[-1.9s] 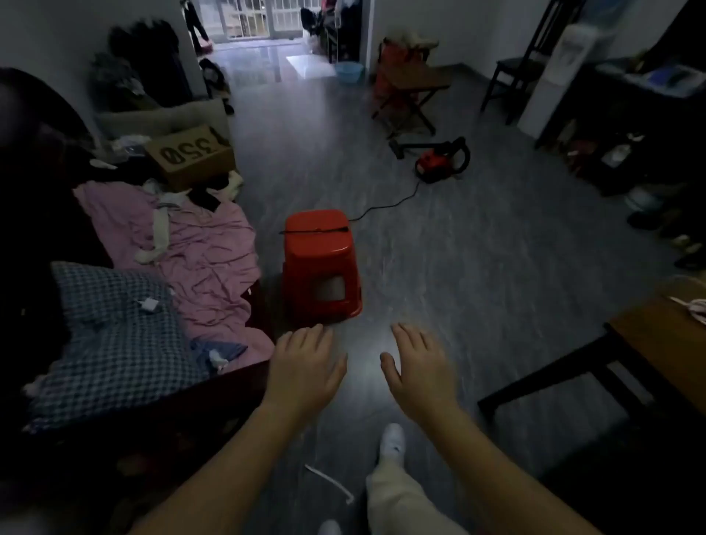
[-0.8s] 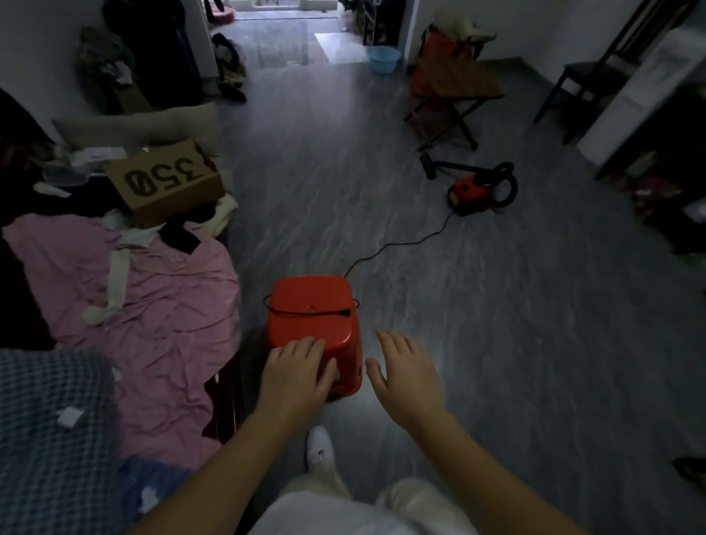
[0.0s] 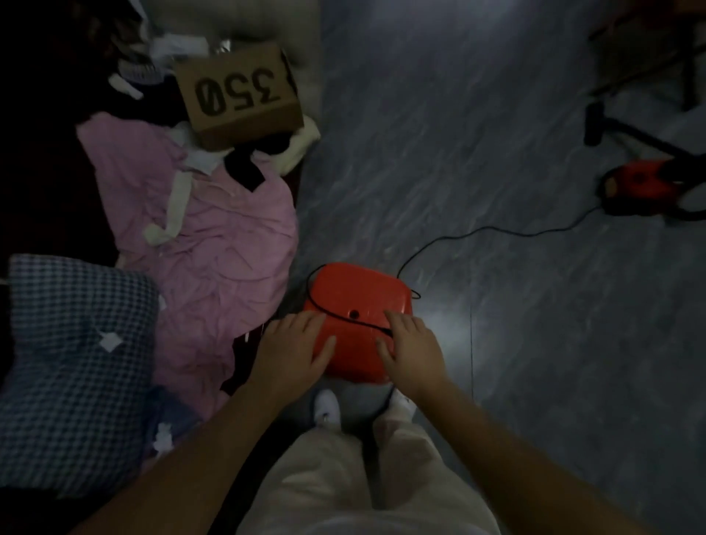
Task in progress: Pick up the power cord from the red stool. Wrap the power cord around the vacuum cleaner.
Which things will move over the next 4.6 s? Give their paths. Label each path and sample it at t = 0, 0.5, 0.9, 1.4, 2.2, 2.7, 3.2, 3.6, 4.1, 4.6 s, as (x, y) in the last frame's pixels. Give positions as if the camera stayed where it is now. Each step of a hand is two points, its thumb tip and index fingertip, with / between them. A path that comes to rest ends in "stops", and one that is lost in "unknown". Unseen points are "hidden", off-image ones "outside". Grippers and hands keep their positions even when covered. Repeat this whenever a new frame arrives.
black power cord: (402, 269) (362, 328) (357, 336) (390, 272) (595, 263) (692, 332) (699, 263) outside outside outside
left hand: (330, 340)/(322, 324) (346, 320)/(341, 306) (337, 331)/(335, 326) (379, 261)/(381, 256) (591, 344)/(596, 342) outside outside outside outside outside
right hand: (379, 337)/(386, 314) (373, 330)/(376, 318) (379, 328)/(377, 327) (431, 274)/(424, 273) outside outside outside outside outside outside

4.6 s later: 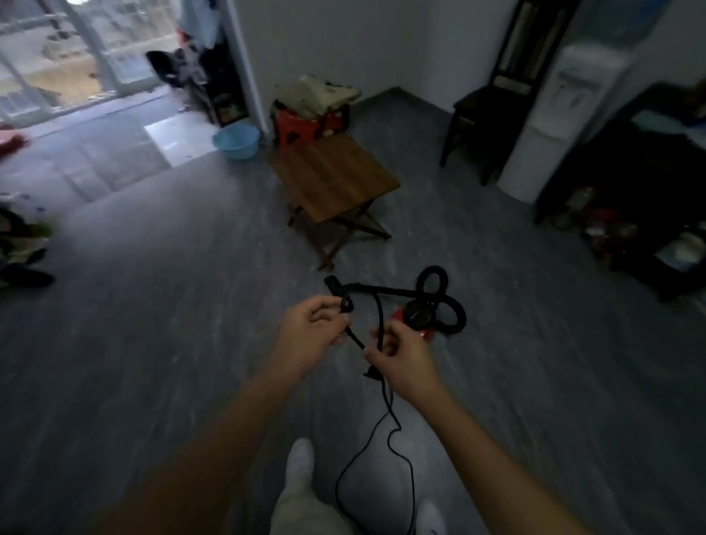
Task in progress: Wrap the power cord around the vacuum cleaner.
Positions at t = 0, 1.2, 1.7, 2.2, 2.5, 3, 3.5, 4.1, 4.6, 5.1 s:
black power cord: (362, 345) (230, 423) (218, 311) (259, 334) (298, 358) (348, 362) (344, 350) (348, 347) (353, 348) (347, 343)
left hand: (346, 316)/(345, 309) (261, 361)/(269, 358) (231, 267)/(243, 264) (268, 305)/(274, 307) (306, 333)/(311, 336) (352, 346)/(354, 344) (350, 330)/(354, 330) (351, 325)/(355, 324) (352, 344)/(359, 336) (353, 344)/(359, 339)
right hand: (364, 350)/(370, 338) (299, 432)/(306, 431) (241, 331)/(247, 330) (257, 350)/(269, 348) (291, 367)/(302, 367) (357, 355)/(366, 353) (350, 341)/(356, 338) (357, 340)/(360, 337) (366, 343)/(364, 342) (361, 343)/(362, 343)

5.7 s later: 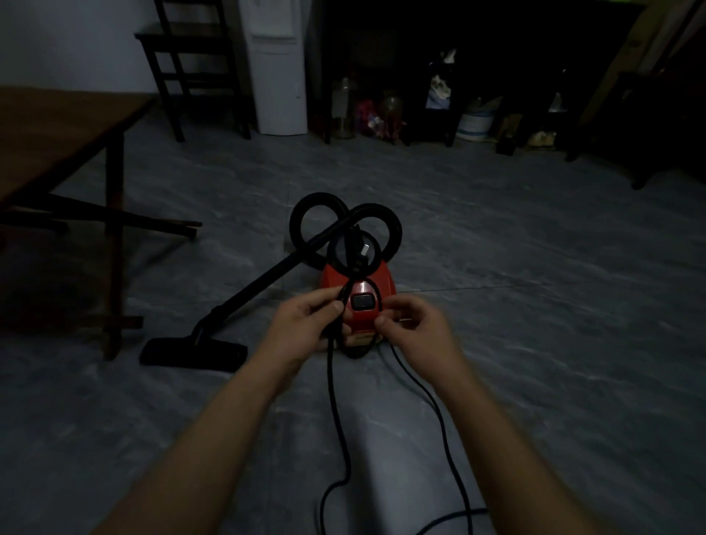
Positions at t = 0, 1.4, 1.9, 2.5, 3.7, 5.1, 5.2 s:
black power cord: (334, 342) (364, 302) (366, 327) (361, 289) (356, 360) (357, 339) (362, 334)
left hand: (339, 306)/(352, 290) (344, 329)/(347, 319) (344, 304)/(337, 276) (334, 304)/(348, 277) (356, 316)/(358, 295) (341, 303)/(339, 289) (343, 305)/(341, 292)
right hand: (378, 321)/(382, 302) (394, 310)/(393, 316) (402, 306)/(396, 305) (379, 315)/(386, 291) (375, 314)/(375, 313) (406, 292)/(399, 296) (412, 290)/(403, 293)

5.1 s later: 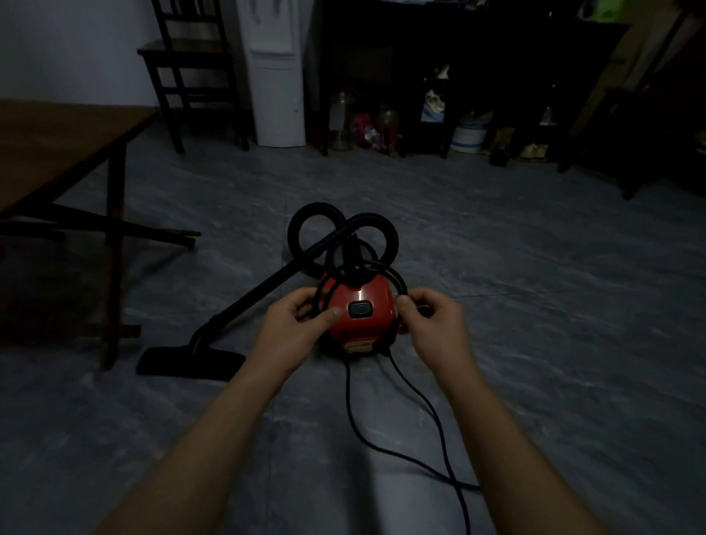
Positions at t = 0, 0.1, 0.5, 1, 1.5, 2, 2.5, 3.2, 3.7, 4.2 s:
black power cord: (355, 344) (360, 339) (366, 331) (367, 317) (366, 320) (364, 355) (367, 362) (361, 365) (363, 356) (366, 367)
left hand: (339, 309)/(337, 296) (341, 311)/(339, 299) (357, 326)/(356, 310) (343, 313)/(335, 300) (343, 307)/(336, 288) (336, 334)/(346, 318) (347, 336)/(351, 319) (359, 330)/(355, 315) (347, 316)/(336, 291) (346, 328)/(347, 315)
right hand: (402, 298)/(396, 302) (409, 296)/(399, 299) (409, 297)/(397, 300) (391, 308)/(382, 309) (387, 318)/(391, 314) (397, 315)/(419, 284) (384, 333)/(379, 323) (374, 329)/(370, 325) (393, 307)/(384, 309) (392, 304)/(387, 302)

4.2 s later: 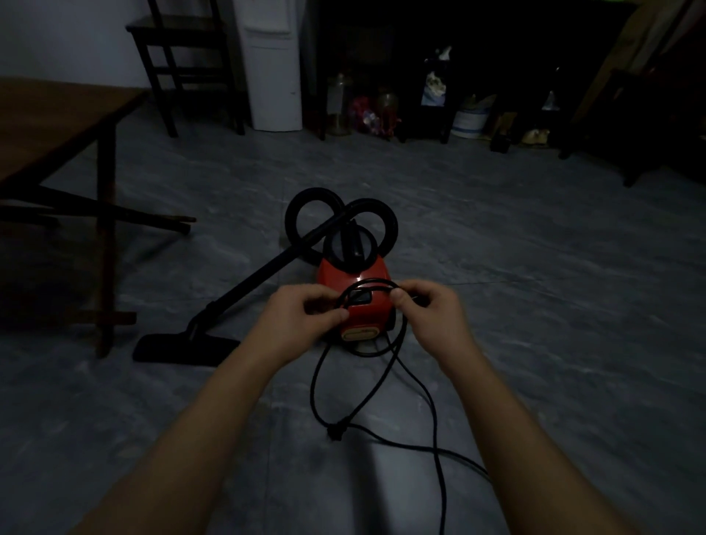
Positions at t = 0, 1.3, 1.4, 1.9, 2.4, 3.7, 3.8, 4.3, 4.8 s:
black power cord: (366, 353) (344, 322) (343, 322) (357, 318) (348, 337) (369, 309) (372, 304) (364, 303) (357, 313)
left hand: (345, 313)/(346, 301) (303, 272)/(310, 268) (306, 276)/(312, 272) (326, 292)/(331, 292) (322, 290)/(318, 281) (341, 305)/(326, 307) (356, 311)/(345, 324) (341, 300)/(351, 297) (329, 284)/(340, 279)
right hand: (393, 289)/(388, 287) (384, 338)/(387, 346) (385, 330)/(386, 339) (381, 310)/(374, 306) (386, 314)/(378, 314) (413, 287)/(404, 285) (415, 284)/(407, 284) (388, 301)/(379, 298) (371, 313)/(367, 305)

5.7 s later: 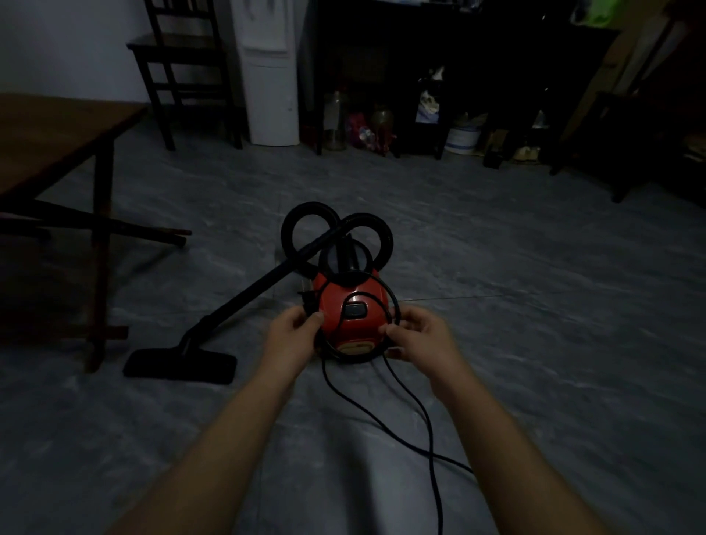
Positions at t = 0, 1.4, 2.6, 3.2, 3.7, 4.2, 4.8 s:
black power cord: (355, 357) (358, 382) (349, 373) (355, 374) (351, 381) (351, 377) (349, 391)
left hand: (321, 313)/(328, 317) (340, 339)/(347, 331) (323, 317)/(331, 314) (332, 323)/(341, 319) (336, 320)/(348, 318) (325, 313)/(337, 312) (330, 344)/(343, 345)
right hand: (386, 329)/(382, 318) (383, 323)/(387, 297) (396, 313)/(399, 314) (404, 312)/(406, 312) (395, 322)/(396, 328) (395, 321)/(391, 315) (389, 329)/(385, 314)

